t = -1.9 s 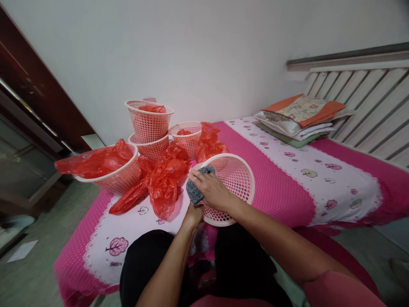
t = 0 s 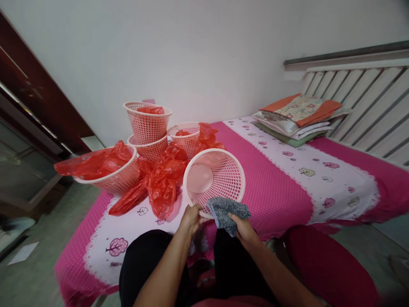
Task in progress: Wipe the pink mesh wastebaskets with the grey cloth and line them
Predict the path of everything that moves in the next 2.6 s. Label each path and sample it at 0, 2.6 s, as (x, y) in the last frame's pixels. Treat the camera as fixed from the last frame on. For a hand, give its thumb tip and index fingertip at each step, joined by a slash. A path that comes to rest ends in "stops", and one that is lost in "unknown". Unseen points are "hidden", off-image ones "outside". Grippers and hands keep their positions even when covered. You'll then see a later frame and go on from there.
pink mesh wastebasket: (214, 182) (207, 175)
grey cloth: (227, 212) (182, 190)
left hand: (206, 206)/(205, 200) (182, 200)/(185, 195)
right hand: (227, 212)/(226, 210) (187, 207)/(178, 200)

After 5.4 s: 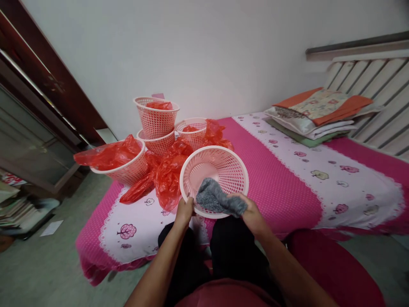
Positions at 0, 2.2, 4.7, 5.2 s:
pink mesh wastebasket: (214, 179) hidden (217, 193) (213, 187)
grey cloth: (219, 199) (205, 179) (198, 196) (195, 202)
right hand: (229, 204)/(227, 198) (194, 189)/(192, 181) (192, 197)/(192, 193) (196, 205)/(193, 206)

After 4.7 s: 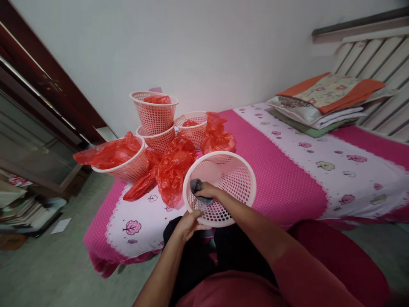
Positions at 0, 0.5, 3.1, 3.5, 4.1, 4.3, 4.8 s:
pink mesh wastebasket: (220, 188) (215, 182) (223, 186) (222, 184) (221, 177) (216, 176) (219, 183)
grey cloth: (200, 191) (198, 197) (204, 193) (225, 211) (231, 203) (225, 204) (218, 177)
left hand: (205, 213)/(206, 206) (202, 212)/(206, 204) (211, 217)/(210, 207) (208, 212)/(208, 206) (202, 198)/(199, 195) (212, 208)/(212, 204) (211, 212)/(212, 206)
right hand: (194, 192)/(194, 188) (198, 201)/(195, 202) (207, 206)/(196, 196) (233, 218)/(223, 219) (235, 210)/(224, 204) (229, 216)/(216, 207) (223, 181)/(215, 174)

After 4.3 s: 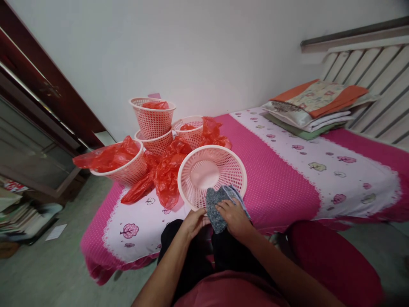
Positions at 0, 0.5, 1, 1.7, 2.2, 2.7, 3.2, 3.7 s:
pink mesh wastebasket: (212, 178) (215, 185) (219, 187) (216, 185) (217, 183) (218, 184) (215, 180) hidden
grey cloth: (221, 206) (213, 179) (203, 184) (200, 195) (214, 209) (248, 213) (256, 198) (191, 179)
left hand: (208, 209)/(208, 206) (207, 214)/(208, 208) (210, 221)/(209, 208) (208, 219)/(209, 209) (206, 216)/(209, 209) (205, 213)/(206, 205) (208, 209)/(207, 201) unknown
right hand: (225, 217)/(213, 208) (219, 183)/(211, 176) (195, 191)/(193, 191) (199, 207)/(194, 205) (224, 218)/(211, 216) (259, 220)/(248, 218) (257, 192)/(253, 189) (192, 194)/(179, 186)

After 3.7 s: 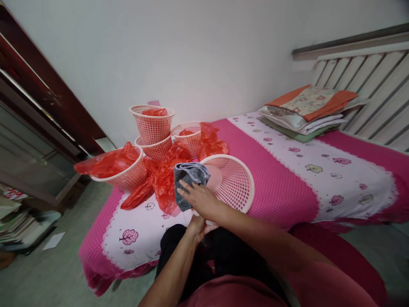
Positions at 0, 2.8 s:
grey cloth: (190, 182) (245, 200)
right hand: (191, 197)/(178, 190) (239, 201)/(241, 202)

